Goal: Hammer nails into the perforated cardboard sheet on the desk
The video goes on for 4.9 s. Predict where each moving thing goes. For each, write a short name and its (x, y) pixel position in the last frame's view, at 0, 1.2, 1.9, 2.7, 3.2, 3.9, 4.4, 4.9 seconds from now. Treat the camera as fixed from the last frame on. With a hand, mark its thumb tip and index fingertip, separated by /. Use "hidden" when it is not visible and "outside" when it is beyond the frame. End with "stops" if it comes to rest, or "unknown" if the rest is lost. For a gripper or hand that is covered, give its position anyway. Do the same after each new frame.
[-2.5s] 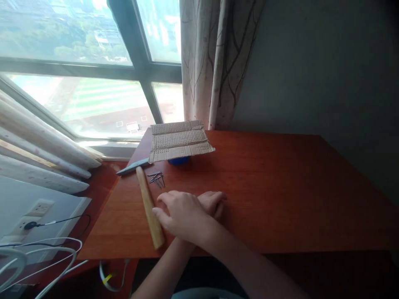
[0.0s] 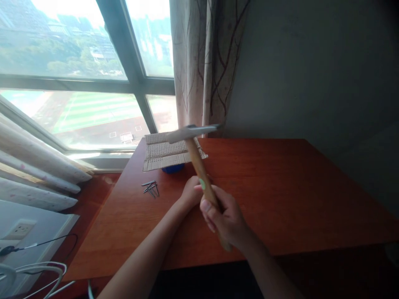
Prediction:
wooden-handled hammer: (204, 183) (264, 177) (263, 178) stops
perforated cardboard sheet: (173, 150) (173, 150) (173, 150) (173, 150) (175, 149) (215, 176) (214, 175) (211, 175)
right hand: (201, 208)/(193, 192) (258, 174)/(257, 176) (256, 173)/(257, 177) (227, 181)/(224, 174) (229, 180)/(226, 175) (245, 173)/(243, 167) (240, 174)/(241, 164) (233, 174)/(228, 166)

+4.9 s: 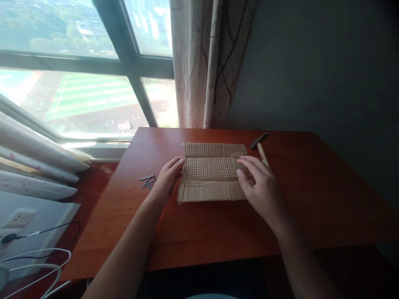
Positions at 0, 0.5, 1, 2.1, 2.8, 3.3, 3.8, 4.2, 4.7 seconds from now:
left hand: (186, 161)/(191, 160) (147, 174)/(144, 171) (160, 184)/(149, 194) (152, 189)/(151, 186) (154, 183)/(150, 173) (153, 185)/(151, 176) (156, 184)/(157, 180) (156, 185)/(156, 180) (150, 189)/(149, 188)
right hand: (240, 171)/(235, 161) (214, 174)/(210, 164) stops

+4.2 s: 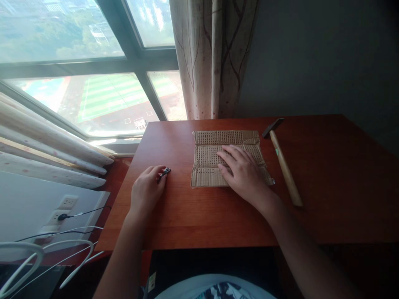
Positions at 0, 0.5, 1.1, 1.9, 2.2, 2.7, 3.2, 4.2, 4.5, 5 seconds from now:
left hand: (166, 175)/(166, 170) (161, 179)/(160, 178) (163, 176)/(163, 176) (165, 173)/(162, 169) (166, 175)/(164, 170) (167, 174)/(167, 170) (166, 174)/(166, 170) (169, 168)/(170, 165) (169, 170)/(169, 166) (168, 172)/(169, 170)

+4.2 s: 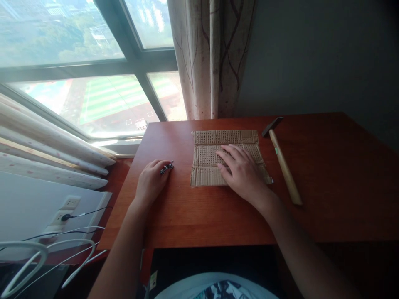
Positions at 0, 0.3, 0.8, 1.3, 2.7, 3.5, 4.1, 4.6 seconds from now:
left hand: (169, 168)/(170, 165) (169, 170)/(169, 166) (168, 172)/(169, 170) (167, 171)/(168, 166) (170, 154)/(168, 150) (169, 164)/(174, 162) (168, 166)/(172, 163) (167, 165)/(169, 161)

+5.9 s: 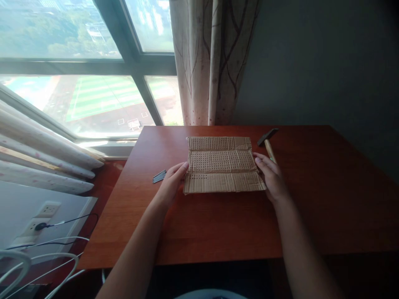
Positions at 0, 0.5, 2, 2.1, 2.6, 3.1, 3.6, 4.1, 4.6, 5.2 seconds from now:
perforated cardboard sheet: (221, 163) (221, 163) (232, 157) (233, 157) (234, 157) (236, 158) (234, 157) stops
left hand: (190, 165)/(193, 172) (193, 167)/(187, 177) (200, 167)/(195, 178) (202, 169)/(195, 180) (205, 171)/(198, 180) (206, 173)/(199, 181) (206, 174)/(200, 182) (206, 177)/(199, 186) stops
right hand: (256, 159)/(251, 155) (257, 162)/(253, 153) (263, 162)/(265, 154) (264, 162)/(265, 154) (266, 162)/(268, 153) (268, 163)/(269, 153) (267, 162)/(268, 153) (265, 161)/(267, 154) (266, 160)/(265, 155) (244, 171)/(234, 166)

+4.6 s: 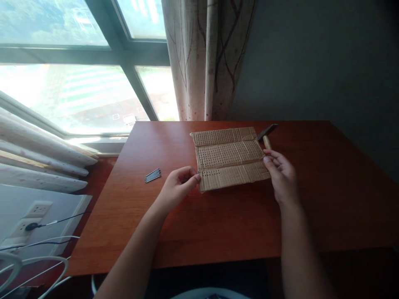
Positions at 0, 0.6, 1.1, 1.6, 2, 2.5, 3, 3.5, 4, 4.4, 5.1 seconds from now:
left hand: (203, 176)/(194, 186) (203, 176)/(194, 186) (203, 176)/(194, 186) (203, 176)/(194, 186) (201, 177)/(199, 176) (202, 178)/(205, 177) (203, 179)/(203, 177) (198, 176)/(199, 174) (152, 180)/(151, 179) (154, 180)/(154, 179) (155, 179)/(154, 180)
right hand: (265, 158)/(264, 152) (242, 170)/(232, 165) (222, 186)/(214, 169) (220, 188)/(214, 171) (222, 180)/(214, 171) (222, 179)/(214, 171) (222, 174)/(215, 165) stops

